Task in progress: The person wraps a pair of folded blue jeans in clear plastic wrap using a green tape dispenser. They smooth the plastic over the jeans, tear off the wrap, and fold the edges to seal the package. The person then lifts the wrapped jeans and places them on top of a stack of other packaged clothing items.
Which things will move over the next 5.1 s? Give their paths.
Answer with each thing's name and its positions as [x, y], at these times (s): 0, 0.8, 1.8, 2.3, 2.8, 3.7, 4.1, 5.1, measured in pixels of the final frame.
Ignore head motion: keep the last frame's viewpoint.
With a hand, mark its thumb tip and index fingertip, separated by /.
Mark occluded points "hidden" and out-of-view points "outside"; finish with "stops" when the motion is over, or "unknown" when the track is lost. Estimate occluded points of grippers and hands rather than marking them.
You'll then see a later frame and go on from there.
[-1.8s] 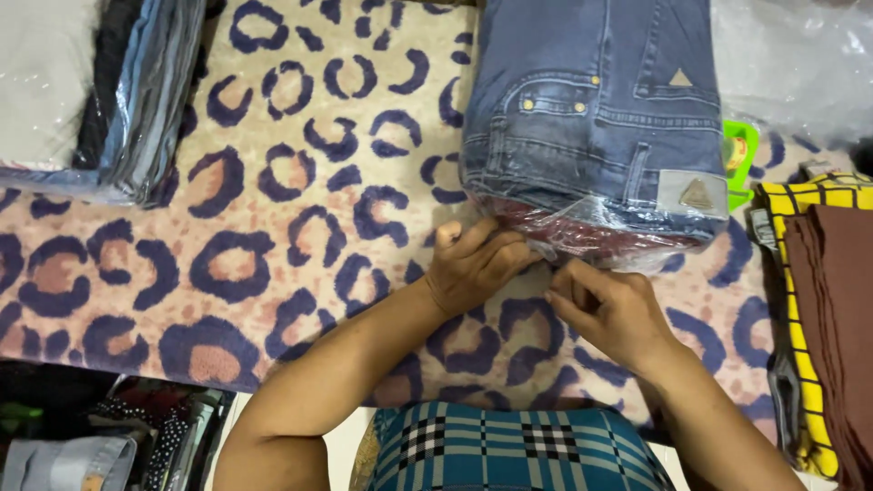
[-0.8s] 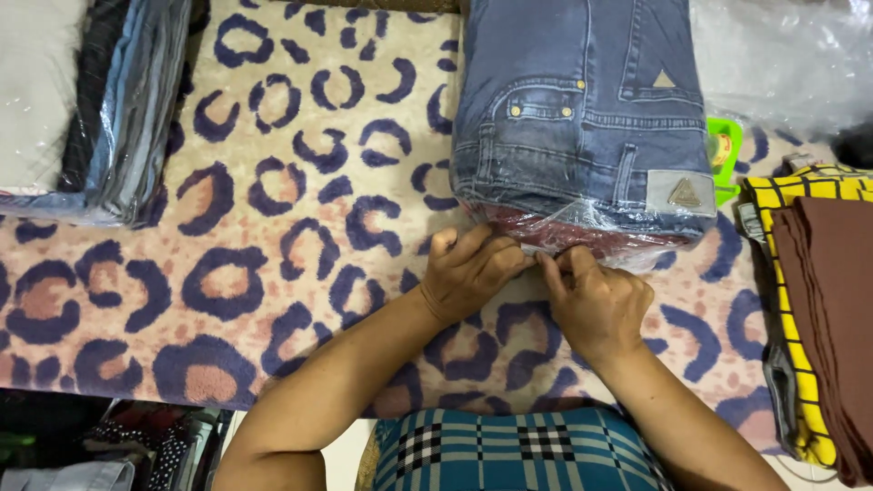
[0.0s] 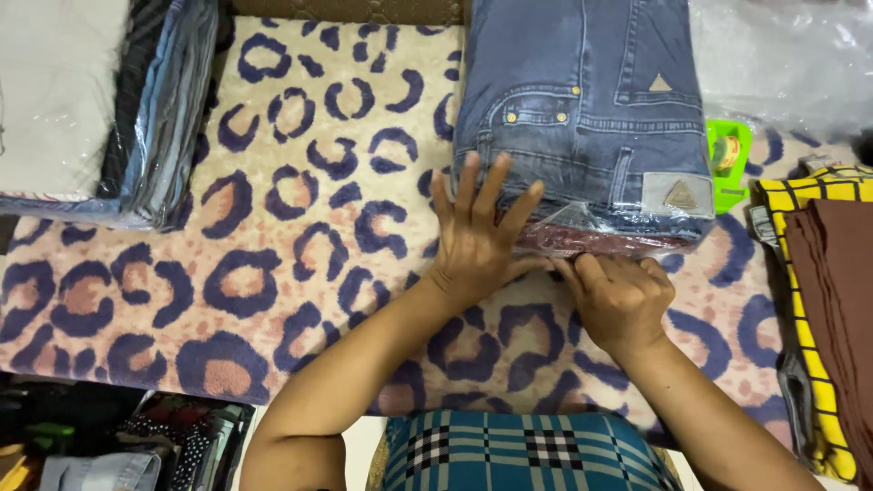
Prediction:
folded blue jeans bundle in clear plastic: [584, 109] [590, 106] [564, 163] [544, 209] [524, 188] [543, 181] [580, 172] [581, 168]
left hand: [562, 259]/[545, 185] [534, 253]/[523, 163] [483, 192]/[428, 172] [417, 236]/[373, 140] [351, 159]/[336, 144] [421, 162]/[420, 168] [482, 197]/[436, 177] [566, 357]/[585, 232]
right hand: [557, 262]/[585, 282] [570, 269]/[596, 282] [693, 269]/[696, 210] [745, 293]/[717, 251] [674, 244]/[670, 197] [633, 197]/[626, 180] [698, 156]/[661, 168] [629, 341]/[641, 208]

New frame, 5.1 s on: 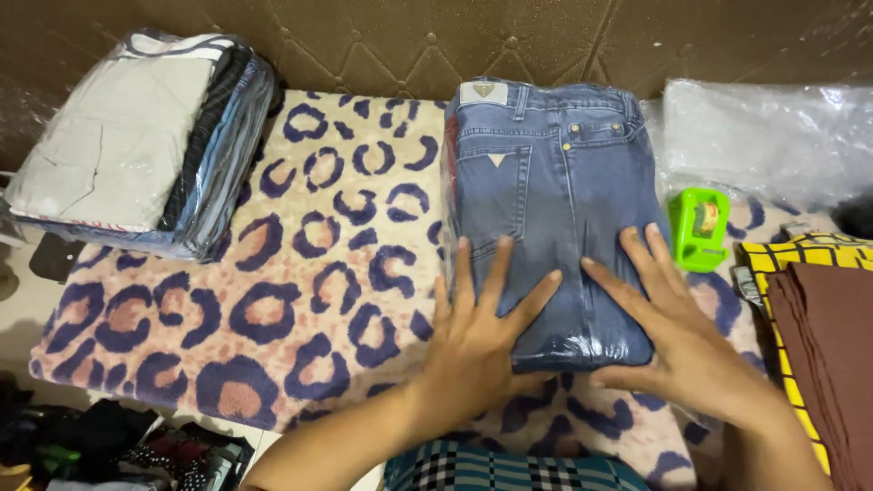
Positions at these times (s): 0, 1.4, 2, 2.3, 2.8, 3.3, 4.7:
folded blue jeans bundle in clear plastic: [555, 225] [573, 172] [573, 178] [572, 176] [565, 172] [565, 171] [580, 176]
left hand: [547, 396]/[555, 278] [436, 322]/[401, 329] [664, 293]/[703, 272] [688, 320]/[732, 280] [686, 306]/[677, 315] [742, 295]/[759, 310] [610, 243]/[653, 234]
right hand: [603, 383]/[604, 260] [702, 364]/[718, 344] [696, 352]/[711, 349] [673, 332]/[696, 323] [653, 358]/[660, 363] [648, 362]/[642, 363] [725, 245]/[730, 241]

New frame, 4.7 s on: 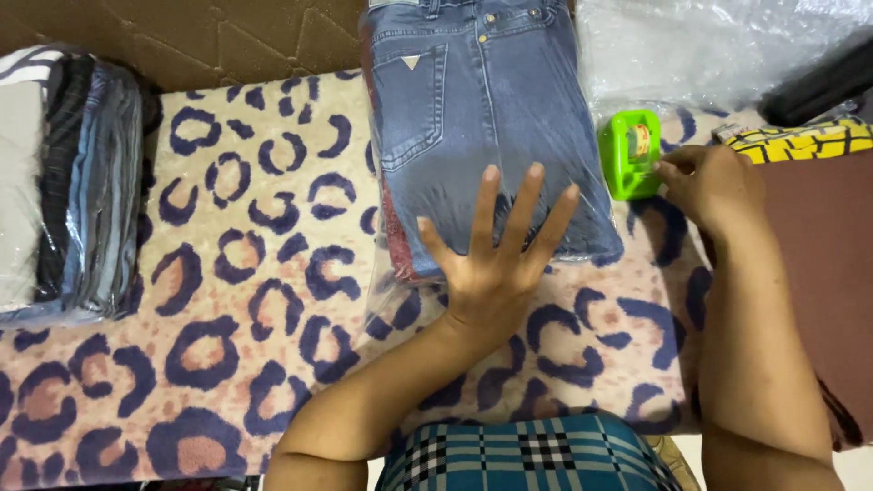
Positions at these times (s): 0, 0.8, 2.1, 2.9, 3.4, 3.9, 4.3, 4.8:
left hand: [537, 202]/[575, 186] [533, 217]/[568, 195] [550, 214]/[571, 199] [564, 209]/[576, 197] [568, 223]/[576, 198] [551, 240]/[562, 192] [570, 279]/[562, 191] [530, 220]/[565, 187]
right hand: [659, 169]/[663, 163] [661, 169]/[665, 178] [658, 213]/[665, 228] [561, 281]/[552, 285] [562, 264]/[551, 277] [547, 264]/[538, 269] [522, 299]/[538, 293] [524, 303]/[514, 305]

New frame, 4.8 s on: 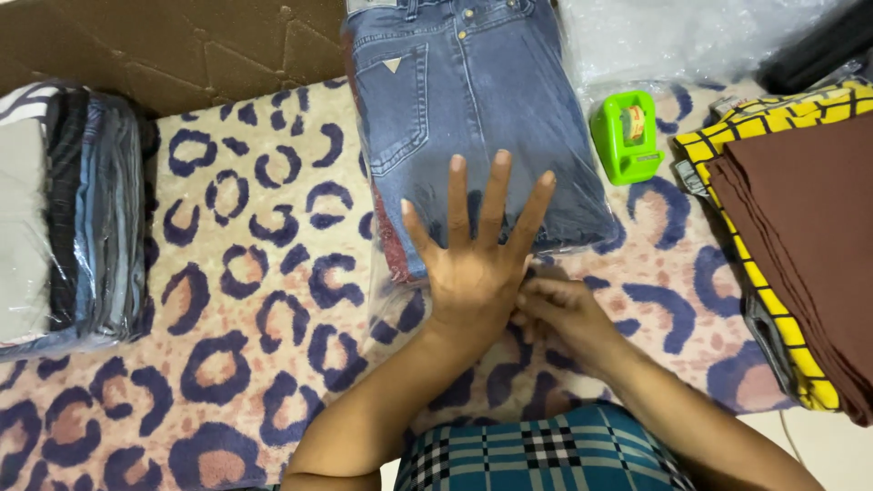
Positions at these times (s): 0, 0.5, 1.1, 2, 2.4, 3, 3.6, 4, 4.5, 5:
folded blue jeans bundle in clear plastic: [477, 136] [479, 135] [476, 131] [473, 128] [473, 125] [460, 125] [466, 123] stops
left hand: [517, 211]/[547, 175] [519, 212]/[541, 176] [421, 306]/[357, 258] [420, 279]/[406, 285] [420, 302]/[416, 304] [425, 276]/[425, 284] [439, 269]/[433, 276] [439, 266]/[434, 273] [439, 265]/[436, 270] [436, 262]/[432, 277]
right hand: [523, 295]/[514, 297] [562, 264]/[551, 252] [545, 297]/[532, 288] [444, 311]/[449, 313] [449, 291]/[461, 303] [593, 264]/[594, 275] [649, 139]/[649, 143] [642, 142]/[650, 145] [650, 172]/[645, 166] [643, 178]/[644, 186]

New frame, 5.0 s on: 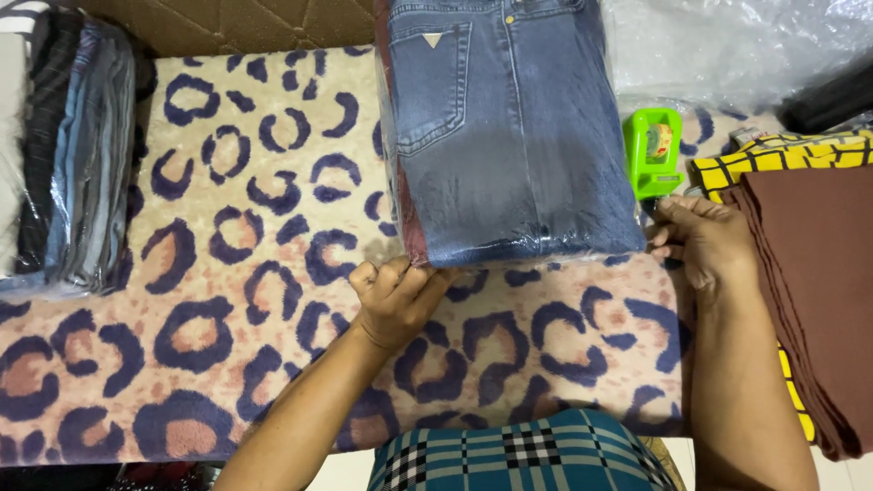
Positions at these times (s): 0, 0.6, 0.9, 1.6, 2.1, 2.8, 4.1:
folded blue jeans bundle in clear plastic: [507, 117] [509, 120] [509, 120] [508, 119] [498, 125] [475, 139] [482, 136]
left hand: [454, 260]/[447, 274] [458, 262]/[447, 278] [459, 262]/[450, 274] [456, 261]/[445, 277] [455, 274]/[441, 283] [431, 286]/[438, 282] [437, 293]/[439, 287]
right hand: [661, 202]/[660, 210] [664, 205]/[662, 208] [664, 207]/[669, 210] [663, 205]/[673, 209] [621, 307]/[625, 313] [466, 310]/[481, 309] [465, 282]/[501, 298]

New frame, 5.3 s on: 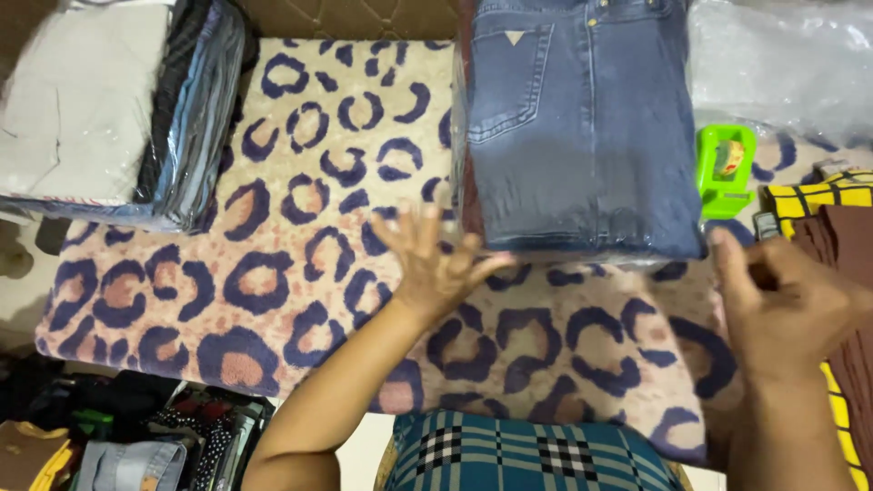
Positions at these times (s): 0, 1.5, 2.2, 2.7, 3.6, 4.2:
folded blue jeans bundle in clear plastic: [580, 120] [428, 206] [258, 113] [250, 103] [254, 107] [247, 101]
left hand: [522, 263]/[473, 239] [304, 187]/[308, 176] [159, 224]/[141, 225] [157, 219]/[157, 226] [130, 203]/[154, 182] [138, 220]/[141, 198]
right hand: [717, 225]/[737, 279] [462, 155]/[445, 164] [359, 124]/[341, 134] [359, 96]/[344, 100] [341, 45]/[324, 52] [325, 48]/[304, 54]

